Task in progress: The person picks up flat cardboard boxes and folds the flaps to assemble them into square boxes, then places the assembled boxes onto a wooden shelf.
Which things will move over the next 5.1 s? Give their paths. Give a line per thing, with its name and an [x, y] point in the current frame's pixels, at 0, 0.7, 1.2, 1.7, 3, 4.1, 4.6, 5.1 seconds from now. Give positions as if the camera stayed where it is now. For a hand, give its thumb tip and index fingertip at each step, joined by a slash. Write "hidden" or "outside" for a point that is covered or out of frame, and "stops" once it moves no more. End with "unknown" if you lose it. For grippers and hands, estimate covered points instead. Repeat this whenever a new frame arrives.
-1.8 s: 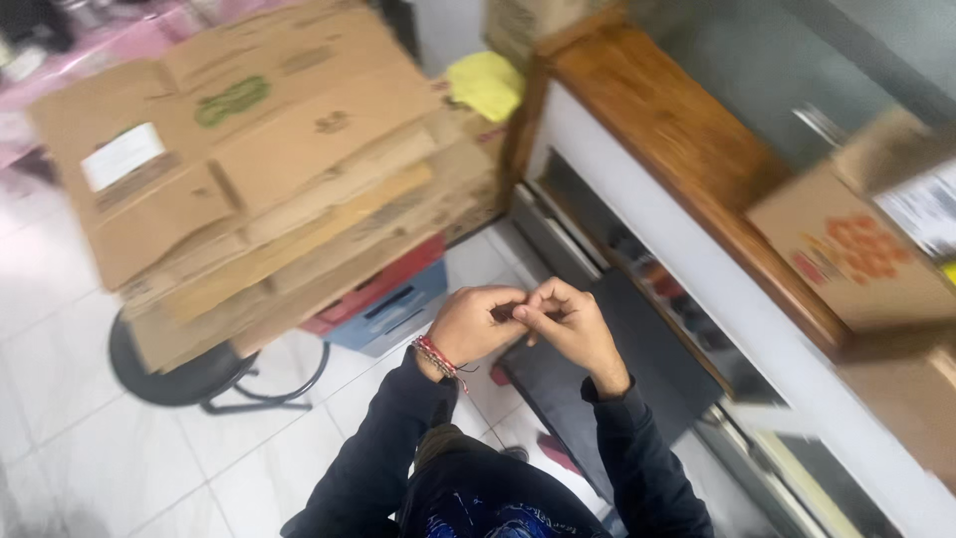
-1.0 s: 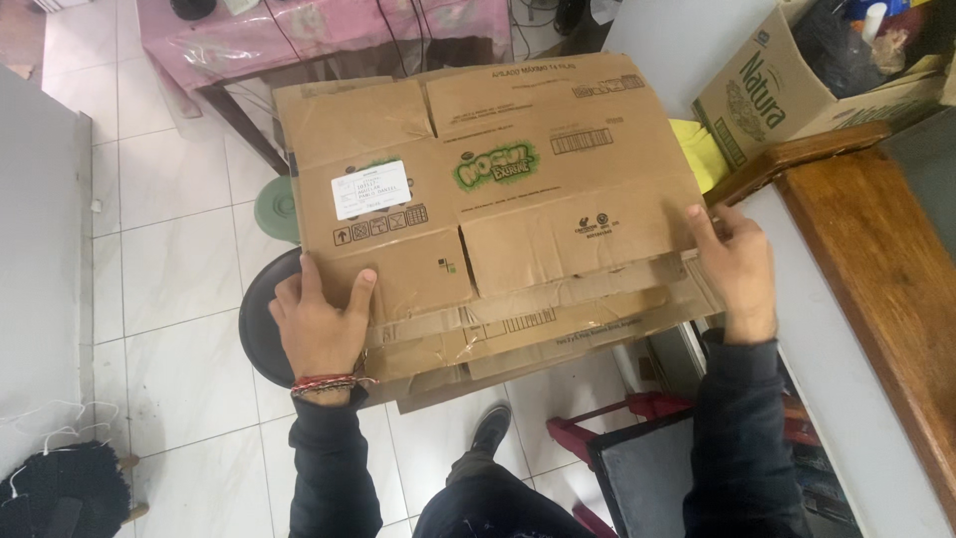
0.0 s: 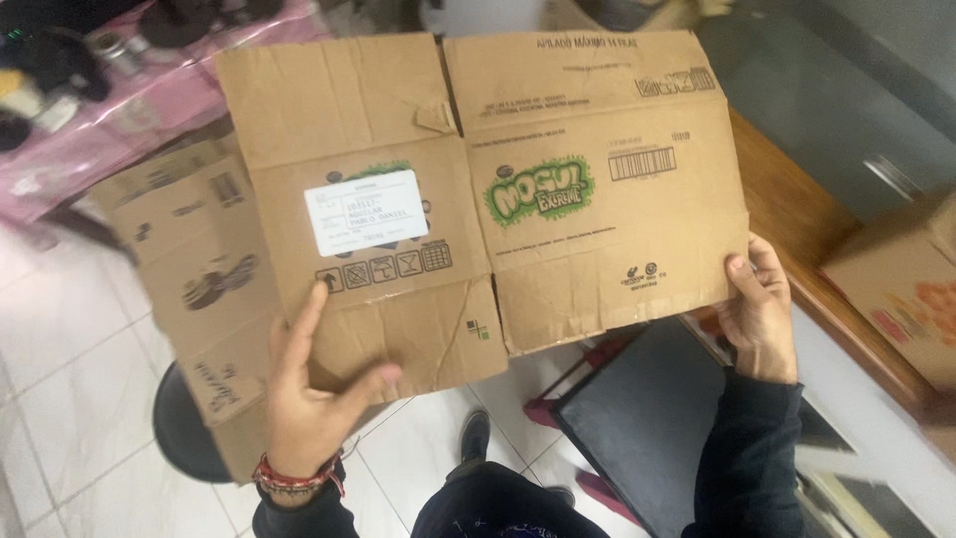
brown Mogul cardboard box with green logo: [490, 202] [788, 430] [778, 469] [752, 455] [765, 460] [768, 458] [761, 460] [744, 454]
left hand: [396, 376]/[318, 288] [651, 460]/[642, 395] [656, 425]/[650, 411] [666, 365]/[652, 361] [710, 397]/[703, 365] [790, 483]/[791, 437] [820, 446]/[772, 416] [734, 451]/[741, 438]
right hand: [734, 259]/[735, 235] [913, 519]/[917, 500] [880, 531]/[880, 518] [851, 519]/[844, 518] [722, 463]/[747, 444] [763, 522]/[800, 504] outside/[797, 520] [721, 499]/[759, 484]

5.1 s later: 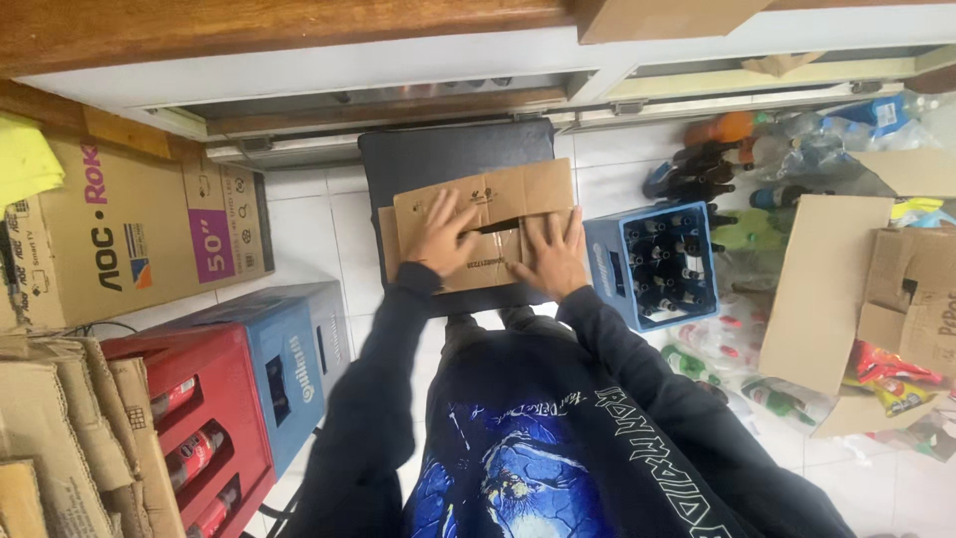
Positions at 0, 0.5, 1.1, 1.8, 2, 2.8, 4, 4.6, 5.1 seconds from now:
brown Mogul cardboard box with green logo: [481, 227] [493, 233] [489, 236] [487, 239] [488, 240] [489, 194] [474, 236] [479, 231] [470, 233]
left hand: [476, 230]/[477, 205] [451, 260]/[459, 229] [458, 216]/[452, 200] [467, 257]/[442, 202] [459, 262]/[409, 216] [309, 244]/[361, 229] [400, 270]/[383, 245] [457, 257]/[417, 225] [515, 244]/[477, 182]
right hand: [509, 266]/[524, 218] [482, 272]/[479, 235] [503, 280]/[504, 265] [505, 254]/[516, 228] [560, 216]/[603, 206] [638, 208]/[595, 212] [530, 239]/[535, 215] [520, 251]/[541, 199] [541, 268]/[546, 220]

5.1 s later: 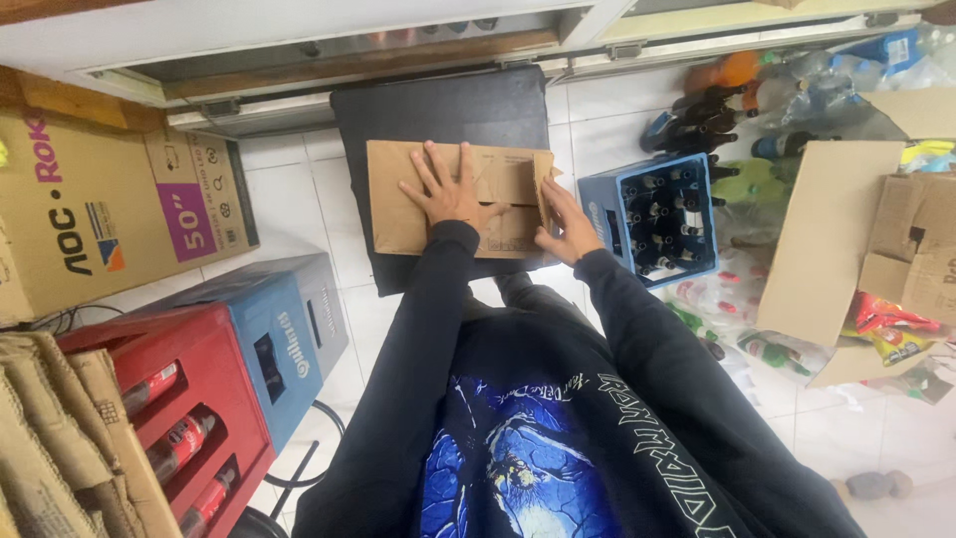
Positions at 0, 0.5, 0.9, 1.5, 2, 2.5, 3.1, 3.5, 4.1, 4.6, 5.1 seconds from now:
brown Mogul cardboard box with green logo: [460, 199] [443, 193] [449, 195] [468, 202] [471, 202] [472, 206] [482, 206] [489, 209] [298, 73] outside outside
left hand: [509, 209]/[465, 142] [476, 144]/[435, 134] [497, 156]/[439, 145] [419, 241]/[426, 212] [415, 205]/[407, 192] [403, 213]/[399, 184] [435, 232]/[373, 193] [410, 223]/[383, 191] [149, 201]/[90, 174] outside outside
right hand: [538, 233]/[542, 181] [530, 225]/[518, 198] [491, 228]/[485, 194] [462, 245]/[445, 210] [472, 256]/[462, 235] [449, 267]/[458, 253] [526, 178]/[572, 158] [537, 184]/[564, 178] [381, 151]/[399, 47] [234, 38]/outside outside

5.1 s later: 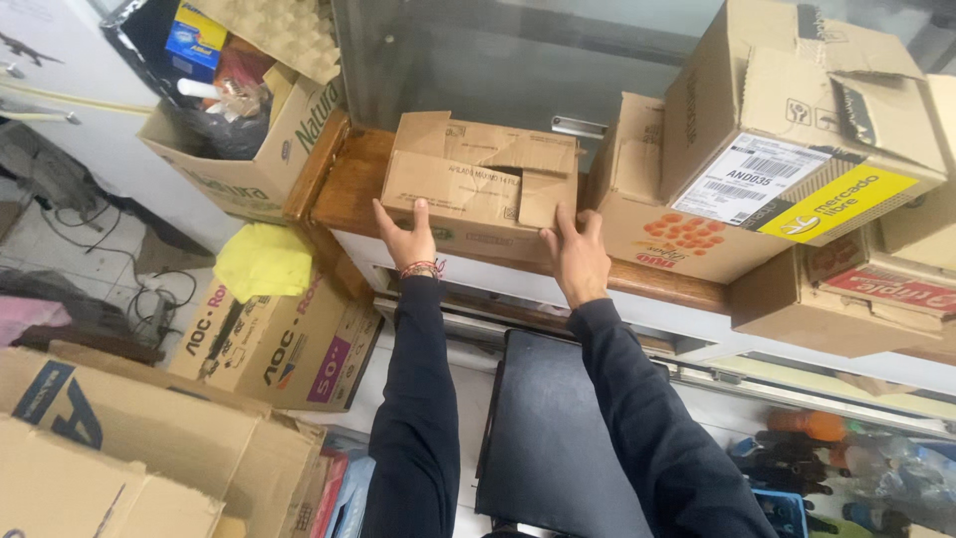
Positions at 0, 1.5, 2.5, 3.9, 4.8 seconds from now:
brown Mogul cardboard box with green logo: [481, 187] [504, 152] [504, 152] hidden hidden
tan Oreo cardboard box: [90, 490] [90, 490] outside [597, 464] [628, 471]
left hand: [422, 196]/[372, 195] outside/[455, 537] outside outside/[484, 498] [518, 443]/[511, 451]
right hand: [541, 231]/[557, 203] [459, 537]/outside [144, 477]/[182, 437] [741, 460]/[748, 463] [710, 485]/[711, 466]

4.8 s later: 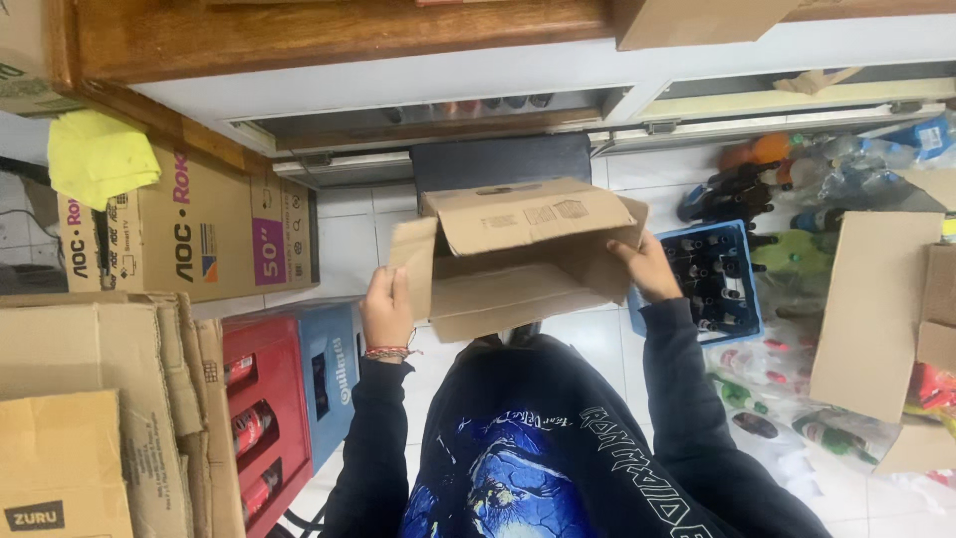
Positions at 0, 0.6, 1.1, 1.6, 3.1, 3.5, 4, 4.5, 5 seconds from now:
tan Oreo cardboard box: [523, 257] [514, 242] [521, 233] [520, 231] [524, 231] [524, 233] [517, 232] [523, 233] [521, 200]
left hand: [401, 267]/[402, 276] [420, 245]/[416, 244] [416, 242]/[411, 240] [506, 250]/[477, 203] [542, 220]/[520, 219] [478, 262]/[502, 236] [481, 228]/[484, 216] [466, 236]/[425, 199] [393, 222]/[429, 228]
right hand: [608, 244]/[609, 226] [559, 223]/[614, 169] [513, 258]/[525, 203] [579, 229]/[581, 206] [552, 264]/[552, 238] [500, 279]/[503, 241] [513, 306]/[531, 297] [588, 228]/[606, 204] [663, 176]/[612, 190]

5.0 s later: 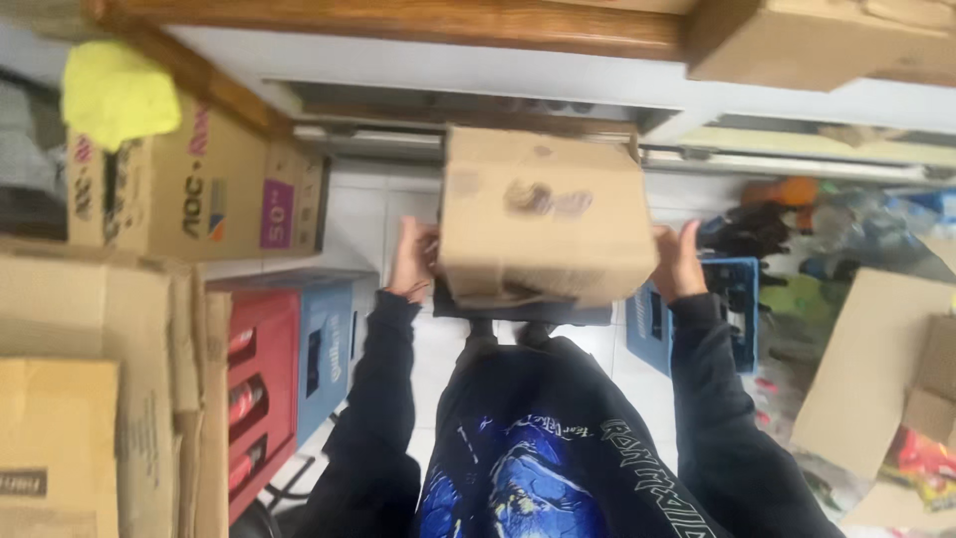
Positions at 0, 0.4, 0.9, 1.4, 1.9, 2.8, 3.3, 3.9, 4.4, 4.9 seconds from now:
tan Oreo cardboard box: [544, 217] [534, 244] [526, 242] [534, 246] [538, 246] [535, 238] [537, 245] [550, 248] [538, 250] [437, 117]
left hand: [408, 216]/[443, 226] [502, 284]/[455, 230] [452, 254]/[443, 236] [448, 254]/[439, 235] [547, 263]/[513, 213] [575, 203]/[526, 187] [489, 260]/[509, 241] [515, 238]/[532, 206] [483, 251]/[466, 219] [299, 191]/[298, 163]
right hand: [694, 216]/[637, 219] [601, 253]/[608, 253] [547, 272]/[595, 193] [560, 273]/[603, 200] [569, 273]/[575, 251] [569, 277]/[568, 256] [513, 275]/[520, 252] [537, 278]/[537, 246] [614, 231]/[621, 237] [549, 175]/[568, 124]

